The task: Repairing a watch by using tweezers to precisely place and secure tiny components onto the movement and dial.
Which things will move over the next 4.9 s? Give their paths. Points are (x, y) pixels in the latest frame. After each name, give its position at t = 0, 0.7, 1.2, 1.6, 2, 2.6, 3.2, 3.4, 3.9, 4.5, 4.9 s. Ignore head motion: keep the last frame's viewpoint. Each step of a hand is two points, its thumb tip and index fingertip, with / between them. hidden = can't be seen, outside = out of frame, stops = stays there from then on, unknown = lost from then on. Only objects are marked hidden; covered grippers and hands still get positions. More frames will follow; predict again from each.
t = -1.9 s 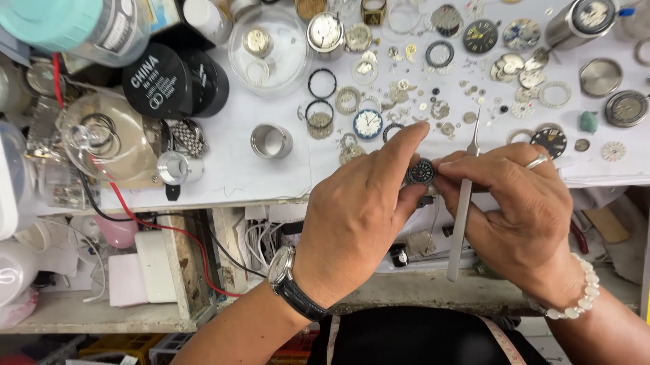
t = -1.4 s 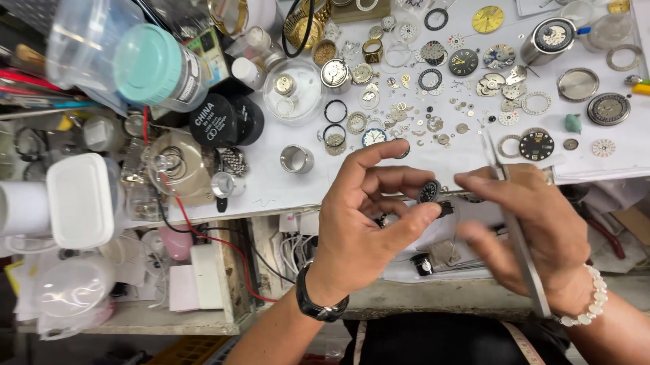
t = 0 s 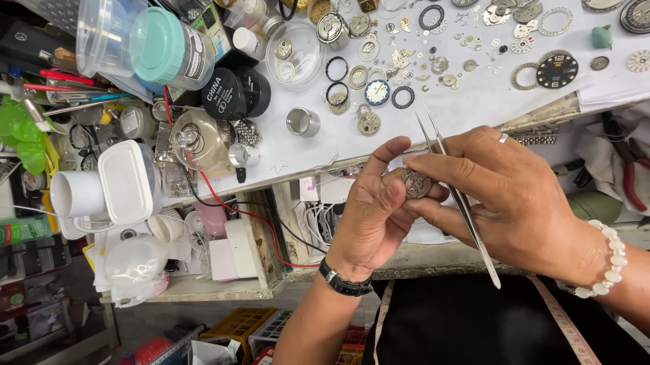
round watch movement with black calendar discs: (415, 184) (400, 198) (406, 203) (400, 196) (412, 207) (415, 206) (417, 211) (418, 210) (419, 213) (430, 200) (466, 193)
steel tweezers: (459, 201) (480, 207) (503, 202) (502, 220) (483, 241) (477, 250) (479, 237) (482, 250) (480, 237) (482, 243) (548, 231)
left hand: (396, 186)/(408, 143) (378, 191)/(398, 163) (387, 193)/(400, 170) (385, 204)/(396, 177) (400, 218)/(404, 190) (406, 223)/(405, 194) (415, 230)/(401, 207) (418, 232)/(399, 211) (420, 234)/(401, 212) (422, 212)/(422, 183) (452, 210)/(455, 183)
right hand: (413, 208)/(413, 159) (425, 234)/(418, 166) (438, 189)/(422, 163) (451, 209)/(455, 185) (458, 208)/(435, 206) (453, 223)/(432, 214) (452, 213)/(435, 203) (454, 221)/(434, 214) (452, 210)/(434, 201) (464, 218)/(440, 208) (507, 221)/(510, 199)

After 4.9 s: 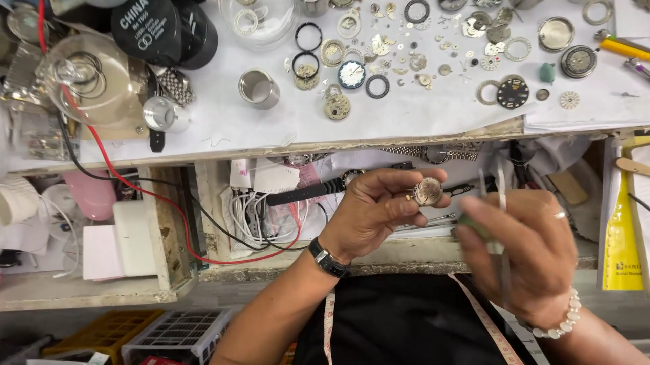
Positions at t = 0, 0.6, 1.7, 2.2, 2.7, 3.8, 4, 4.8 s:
round watch movement with black calendar discs: (428, 192) (413, 176) (406, 174) stops
steel tweezers: (503, 233) (468, 204) (445, 211) (457, 197) (457, 210) (456, 198) (446, 217) (460, 215)
left hand: (412, 208)/(419, 181) (401, 191)/(410, 159) (397, 192)/(401, 161) stops
right hand: (466, 221)/(473, 201) (444, 179)/(430, 179) (423, 186)/(407, 181) (438, 177)/(418, 171) (432, 185)/(416, 181) (438, 176)/(417, 168) (422, 196)/(405, 185) (434, 191)/(420, 180)

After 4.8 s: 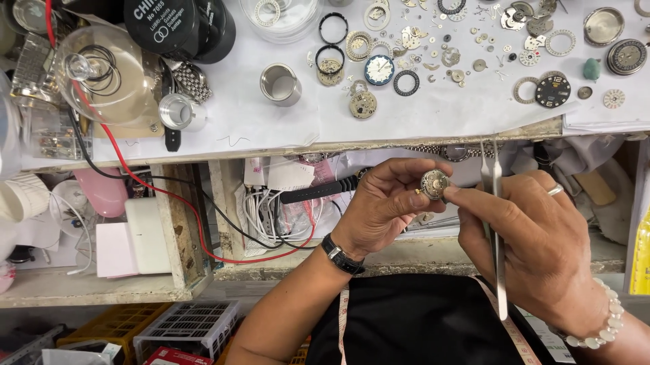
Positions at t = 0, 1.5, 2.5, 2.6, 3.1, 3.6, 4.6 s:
round watch movement with black calendar discs: (434, 185) (413, 189) (406, 186) stops
steel tweezers: (497, 229) (488, 219) (507, 229) (507, 229) (504, 230) (483, 231) (482, 227)
left hand: (424, 201)/(431, 167) (410, 200)/(422, 169) (400, 192)/(416, 168) stops
right hand: (467, 202)/(454, 191) (456, 198)/(451, 179) (466, 203)/(469, 201) (467, 203)/(469, 201) (465, 205)/(467, 204) (450, 207)/(445, 192) (451, 200)/(449, 192)

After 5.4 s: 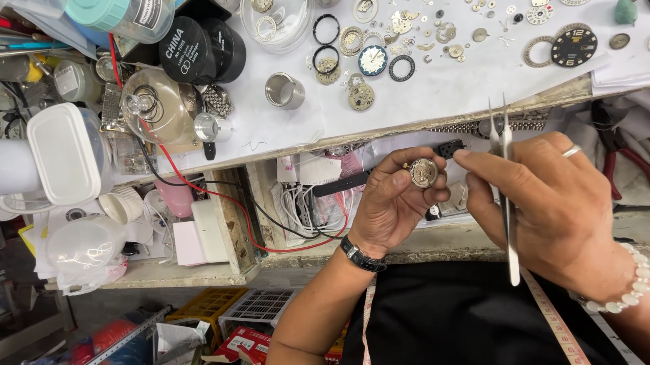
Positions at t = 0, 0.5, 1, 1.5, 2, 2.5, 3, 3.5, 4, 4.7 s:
round watch movement with black calendar discs: (424, 172) (421, 175) (439, 97) stops
steel tweezers: (506, 191) (536, 205) (594, 174) (584, 169) (542, 151) (547, 147) outside outside outside (519, 113)
black watch dial with bold markers: (574, 47) (574, 47) (574, 47) (574, 47) (574, 47) (574, 47) (574, 47) hidden hidden (437, 92)
left hand: (407, 178)/(428, 154) (419, 185)/(424, 155) (455, 95)/(441, 37) (457, 100)/(422, 35) (446, 90)/(415, 33) (458, 105)/(409, 47) (476, 124)/(445, 57) (580, 14)/outside (567, 39)/outside (435, 100)/(463, 7)
right hand: (470, 169)/(463, 155) (492, 169)/(490, 156) (541, 145)/(555, 125) (552, 161)/(573, 104) (524, 141)/(534, 100) (524, 135)/(545, 100) (617, 126)/(646, 100) outside outside (470, 96)/(486, 69)

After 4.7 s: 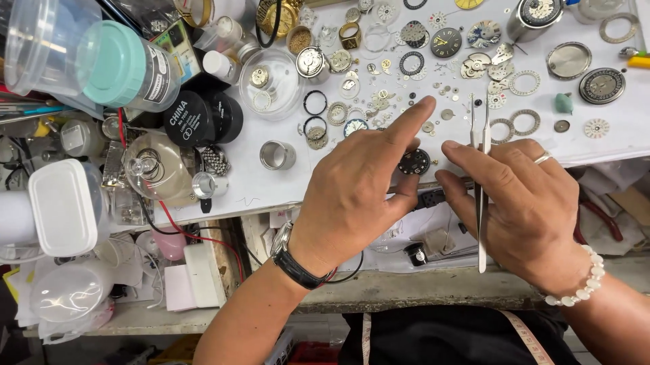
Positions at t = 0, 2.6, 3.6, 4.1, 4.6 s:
black watch dial with bold markers: (412, 161) (347, 255) (437, 276) (443, 265) hidden
green rubber dust blower: hidden (525, 258) (490, 281) (532, 267) (518, 269)
left hand: (410, 169)/(425, 109) (332, 261)/(342, 233) (448, 284)/(407, 228) (438, 274)/(434, 228) (442, 273)/(445, 246)
right hand: (441, 166)/(452, 147) (540, 277)/(516, 243) (529, 328)/(470, 277) (580, 343)/(522, 243) (571, 348)/(506, 247)

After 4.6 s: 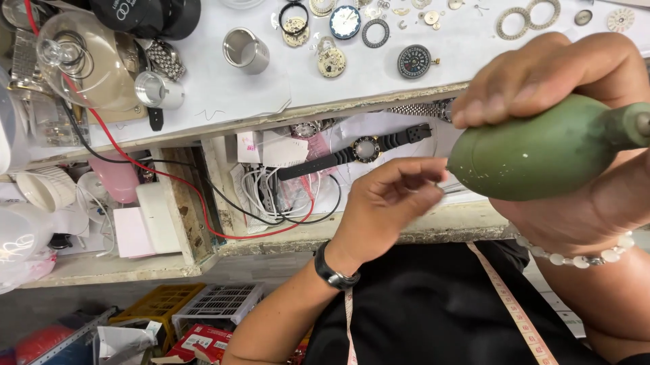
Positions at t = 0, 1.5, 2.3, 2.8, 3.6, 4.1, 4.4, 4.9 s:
round watch movement with black calendar discs: (414, 62) hidden (413, 67) (415, 66) (429, 91) (441, 114) (442, 125) (444, 130)
black watch dial with bold markers: hidden (411, 48) (397, 52) (384, 52) (380, 57) stops
green rubber dust blower: (533, 150) hidden hidden hidden hidden (518, 152) stops
left hand: (431, 186)/(437, 158) (419, 88)/outside (409, 82)/outside (406, 87)/outside (436, 83)/(427, 12) (448, 116)/(437, 52) (451, 126)/(444, 69) (454, 133)/(447, 76)
right hand: outside/(534, 109) (442, 61)/(441, 46) (442, 61)/(441, 49) (440, 57)/(440, 50) (461, 84)/(462, 82) (465, 122)/(472, 99) (468, 125)/(471, 112) (467, 134)/(476, 114)

